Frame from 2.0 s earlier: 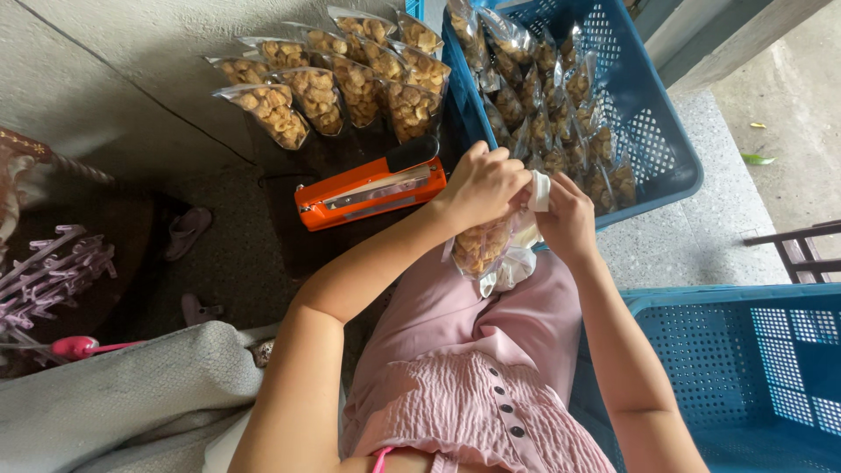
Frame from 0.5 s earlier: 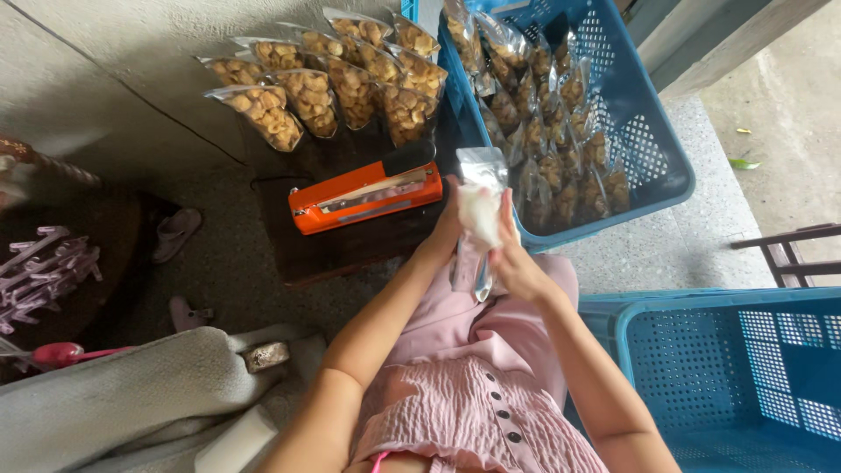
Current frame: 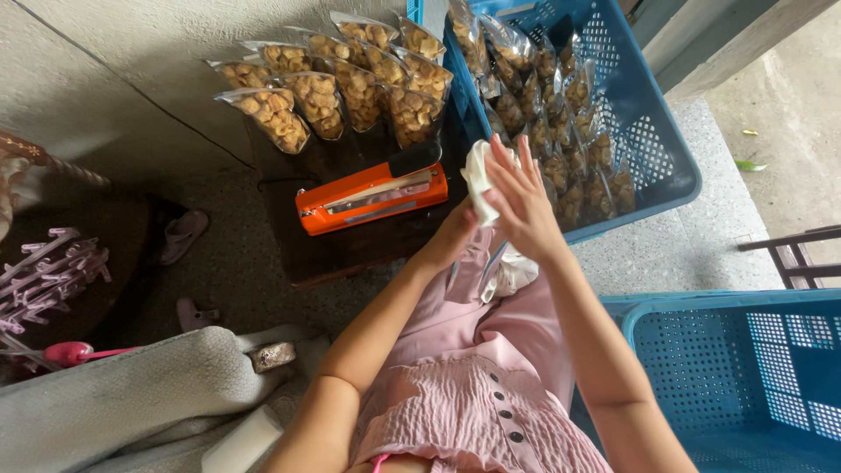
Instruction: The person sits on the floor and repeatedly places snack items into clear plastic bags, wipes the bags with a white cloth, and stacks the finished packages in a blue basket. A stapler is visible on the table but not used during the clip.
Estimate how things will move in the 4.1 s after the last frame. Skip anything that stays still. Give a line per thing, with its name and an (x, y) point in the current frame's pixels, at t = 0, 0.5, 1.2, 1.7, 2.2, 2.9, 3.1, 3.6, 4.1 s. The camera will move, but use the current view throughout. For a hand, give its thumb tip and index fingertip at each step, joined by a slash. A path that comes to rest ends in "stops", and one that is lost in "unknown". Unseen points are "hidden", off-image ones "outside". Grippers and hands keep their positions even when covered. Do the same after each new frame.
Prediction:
clear and silver snack pouch: (476, 243) (474, 244) (470, 250) (472, 231) (482, 232) (497, 216) (484, 229) (466, 181) (478, 211)
white cloth: (489, 204) (556, 195) (481, 197) (501, 198) (518, 212) (513, 224) (502, 190) (497, 223) (488, 211)
left hand: (480, 218)/(500, 194) (459, 211)/(480, 196) (485, 255)/(491, 221) (467, 240)/(492, 203) (475, 241)/(492, 213) (457, 206)/(497, 205) (454, 193)/(497, 191) (432, 181)/(489, 177) (453, 193)/(493, 168)
right hand: (489, 192)/(484, 158) (607, 183)/(582, 177) (482, 224)/(458, 201) (517, 202)/(518, 171) (532, 194)/(533, 174) (487, 227)/(508, 196) (483, 225)/(483, 177) (468, 257)/(479, 210) (485, 228)/(487, 194)

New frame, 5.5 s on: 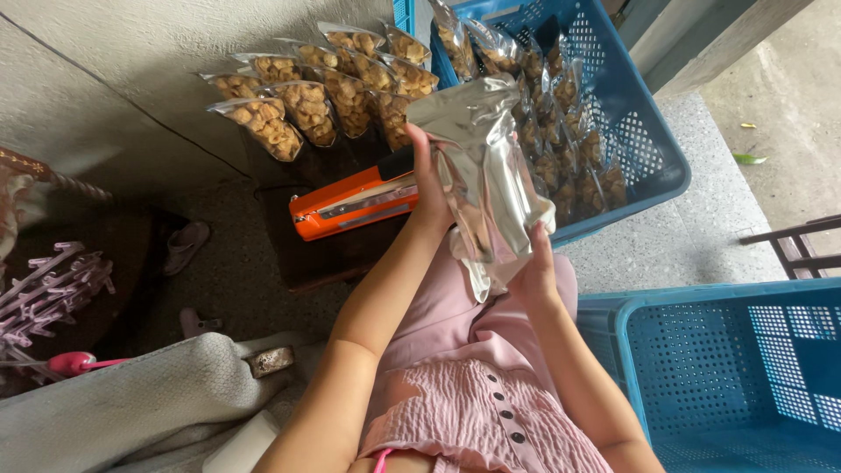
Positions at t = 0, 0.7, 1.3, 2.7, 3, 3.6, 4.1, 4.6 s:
clear and silver snack pouch: (484, 181) (488, 172) (448, 143) (391, 116) (360, 114) (354, 135) (357, 124) (357, 124)
white cloth: (536, 226) (493, 224) (471, 225) (472, 268) stops
left hand: (407, 137)/(459, 117) (430, 166)/(489, 170) (410, 137)/(463, 133) (364, 88)/(376, 68) (341, 114)/(338, 92) (352, 124)/(317, 118) (559, 230)/(569, 195) (561, 230)/(571, 214)
right hand: (539, 227)/(515, 210) (460, 228)/(460, 187) (446, 239)/(456, 181) (386, 136)/(404, 61) (359, 124)/(358, 76) (374, 126)/(372, 112) (612, 226)/(648, 216) (602, 223)/(584, 202)

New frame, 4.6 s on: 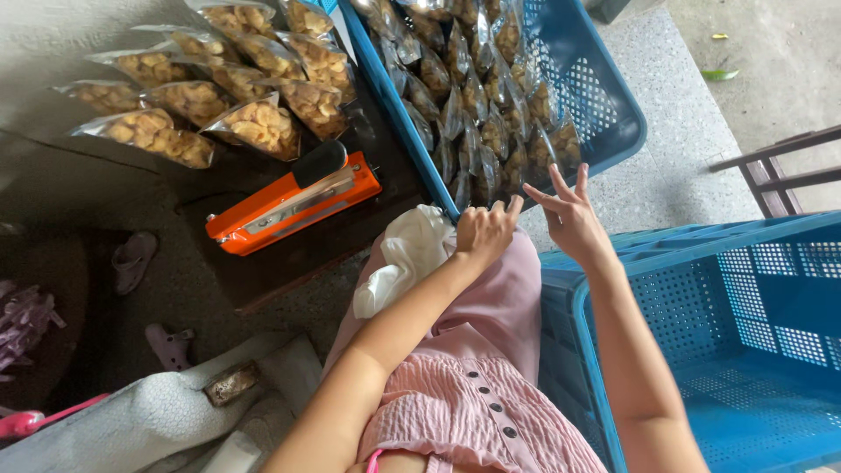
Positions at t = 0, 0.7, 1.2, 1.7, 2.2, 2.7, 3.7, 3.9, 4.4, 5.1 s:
blue basket filled with snack bags: (493, 85) (477, 28) (472, 26) (446, 109) stops
empty blue basket: (710, 348) (710, 348) (710, 348) (710, 348) (680, 363) (701, 360) (692, 339) (670, 298) (601, 229) (566, 209)
left hand: (505, 214)/(513, 196) (473, 134)/(481, 119) (469, 116)/(478, 100) (480, 231)/(474, 203) (428, 293)/(419, 291) (566, 332)/(604, 309) (541, 329)/(546, 315) (529, 309)/(533, 293) (461, 265)/(466, 245) (391, 252)/(394, 209)
right hand: (543, 206)/(521, 186) (503, 130)/(494, 121) (494, 119)/(492, 92) (595, 263)/(667, 245) (552, 312)/(570, 304) (565, 335)/(597, 325) (556, 371)/(569, 353) (547, 350)/(559, 329) (484, 296)/(495, 283) (474, 286)/(493, 266)

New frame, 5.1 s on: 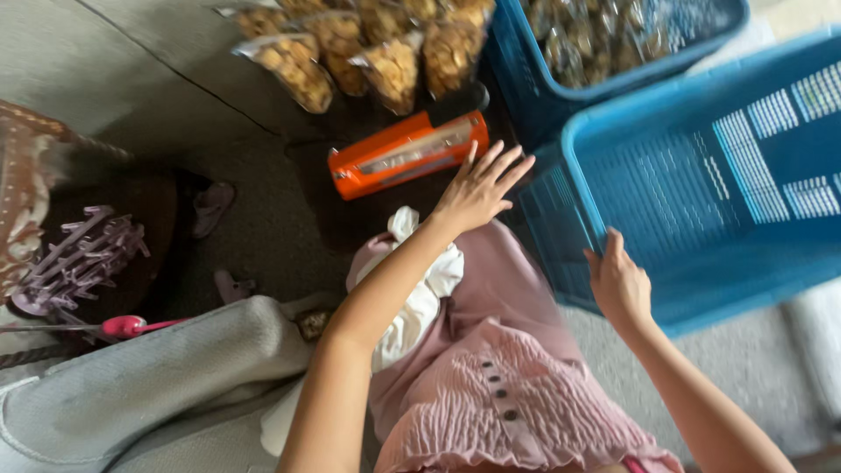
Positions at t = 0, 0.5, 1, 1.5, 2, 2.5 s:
clear and silver snack pouch: (392, 72) (392, 72) (392, 72) (392, 72) (392, 72) (398, 93)
white cloth: (414, 282) (338, 274) (366, 251) (239, 343) (216, 351) (216, 351)
empty blue basket: (703, 191) (674, 194) (653, 193) stops
left hand: (509, 209)/(529, 165) (376, 204)/(370, 193) (329, 225)/(338, 237) (160, 343)/(161, 355) (357, 113)/(346, 89) (351, 70)/(342, 57)
right hand: (590, 253)/(612, 236) (579, 243)/(601, 222) (564, 234)/(584, 200) (438, 166)/(437, 154) (405, 97)/(408, 74) (394, 57)/(391, 45)

